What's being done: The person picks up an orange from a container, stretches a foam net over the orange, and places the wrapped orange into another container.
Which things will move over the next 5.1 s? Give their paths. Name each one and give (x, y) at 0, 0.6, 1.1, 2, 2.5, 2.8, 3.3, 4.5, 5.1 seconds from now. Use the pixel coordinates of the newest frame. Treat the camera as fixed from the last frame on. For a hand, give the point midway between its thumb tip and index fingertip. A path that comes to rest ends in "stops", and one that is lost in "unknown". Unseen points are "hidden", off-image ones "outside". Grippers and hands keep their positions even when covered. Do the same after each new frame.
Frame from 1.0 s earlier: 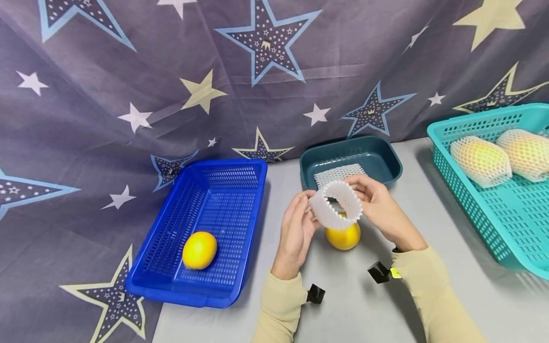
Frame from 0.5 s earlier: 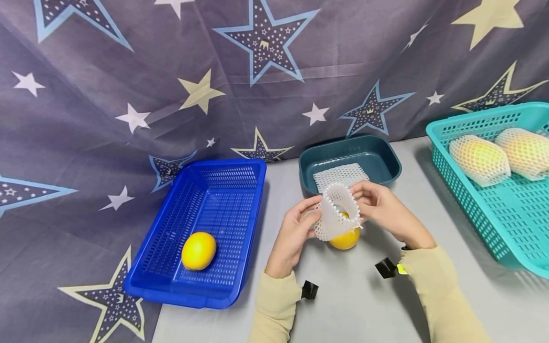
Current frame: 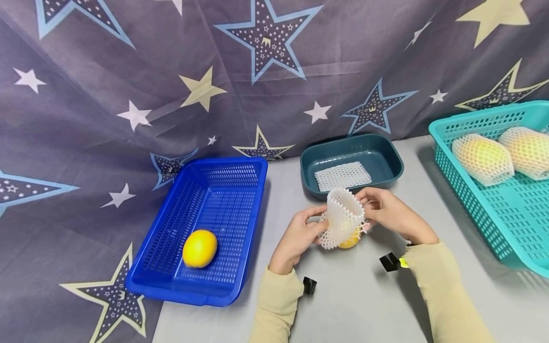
orange: (346, 232) (346, 232) (346, 232) (346, 232) (344, 229) (344, 230) (344, 228) (349, 203) (361, 202)
white foam net: (341, 219) (343, 223) (345, 228) (345, 229) (344, 229) (345, 231) (344, 229) (346, 205) (359, 204)
left hand: (322, 215) (321, 225) (318, 225) (316, 225) (333, 226) (331, 228) (331, 226) (328, 204) (339, 201)
right hand: (349, 208) (351, 213) (352, 216) (351, 211) (342, 220) (343, 222) (339, 223) (338, 201) (348, 199)

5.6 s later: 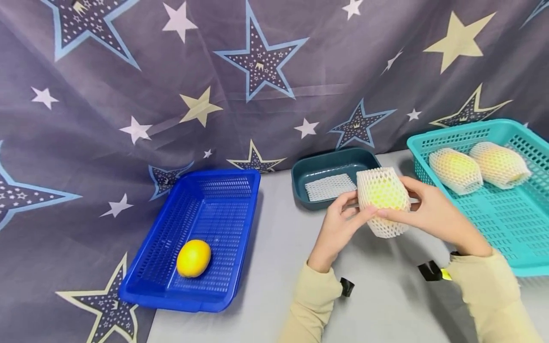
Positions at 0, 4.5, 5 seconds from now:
orange: (385, 198) (525, 210) hidden
white foam net: (383, 201) (502, 205) (502, 205)
left hand: (361, 199) (440, 222) (383, 212)

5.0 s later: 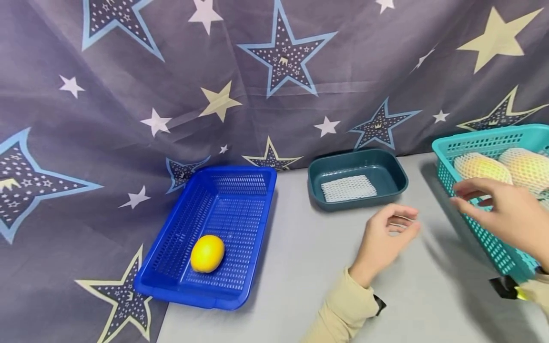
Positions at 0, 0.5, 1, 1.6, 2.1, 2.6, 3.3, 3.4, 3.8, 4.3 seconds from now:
orange: (208, 253) (208, 253) (208, 253) (208, 253) (208, 253) (208, 253) (214, 252) (214, 252) (216, 246) (224, 237)
left hand: (409, 217) (357, 220) (335, 213) (282, 185) (237, 203) (212, 238) (218, 243) (217, 242) (217, 235) (221, 222)
right hand: (441, 195) (386, 209) (357, 227) (309, 235) (276, 237) (254, 244) stops

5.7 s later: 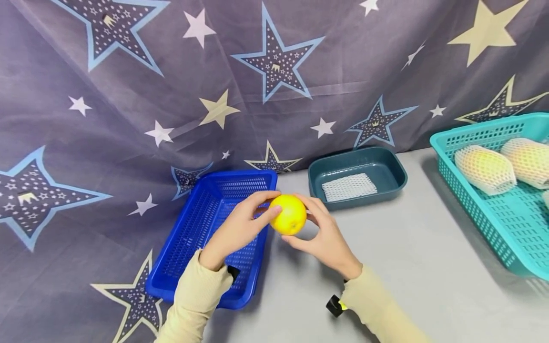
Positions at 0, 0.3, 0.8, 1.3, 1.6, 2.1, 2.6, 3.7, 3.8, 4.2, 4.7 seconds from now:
orange: (288, 214) (305, 214) (331, 219) (344, 221) (350, 226) (353, 233) stops
left hand: (276, 202) (293, 206) (320, 217) (332, 219) (336, 222) (340, 230) (342, 230) stops
right hand: (281, 216) (298, 214) (323, 218) (337, 220) (342, 223) (344, 231) (348, 229) (353, 190) (353, 185) stops

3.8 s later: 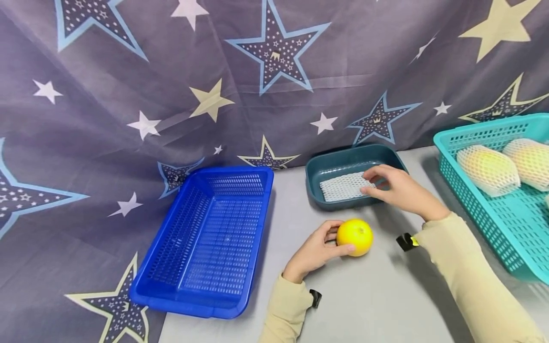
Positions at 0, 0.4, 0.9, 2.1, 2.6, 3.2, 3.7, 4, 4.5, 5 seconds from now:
white foam net: (347, 187) (347, 187) (343, 187) (346, 191) (338, 218) (341, 233) (352, 222) (350, 208) (352, 207) (354, 214)
left hand: (342, 234) (343, 234) (345, 234) (340, 228) (329, 215) (330, 214) (322, 214) (318, 213) (318, 213) (325, 222)
right hand: (354, 185) (353, 183) (354, 181) (368, 191) (356, 206) (344, 217) (350, 212) (358, 208) (365, 209) (368, 215)

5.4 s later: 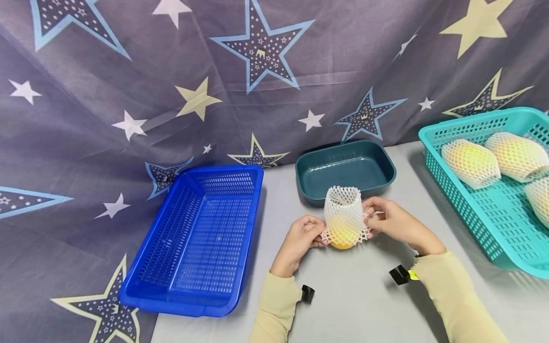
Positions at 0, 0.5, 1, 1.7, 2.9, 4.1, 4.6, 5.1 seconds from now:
orange: (344, 232) (344, 232) (344, 232) (344, 232) (341, 226) (343, 216) (359, 211) (408, 200)
white foam net: (344, 217) (344, 222) (344, 228) (344, 229) (341, 224) (343, 212) (358, 209) (405, 197)
left hand: (317, 225) (315, 230) (315, 234) (313, 232) (326, 224) (326, 215) (341, 212) (384, 201)
right hand: (355, 216) (354, 224) (353, 228) (357, 226) (345, 223) (340, 211) (352, 210) (397, 199)

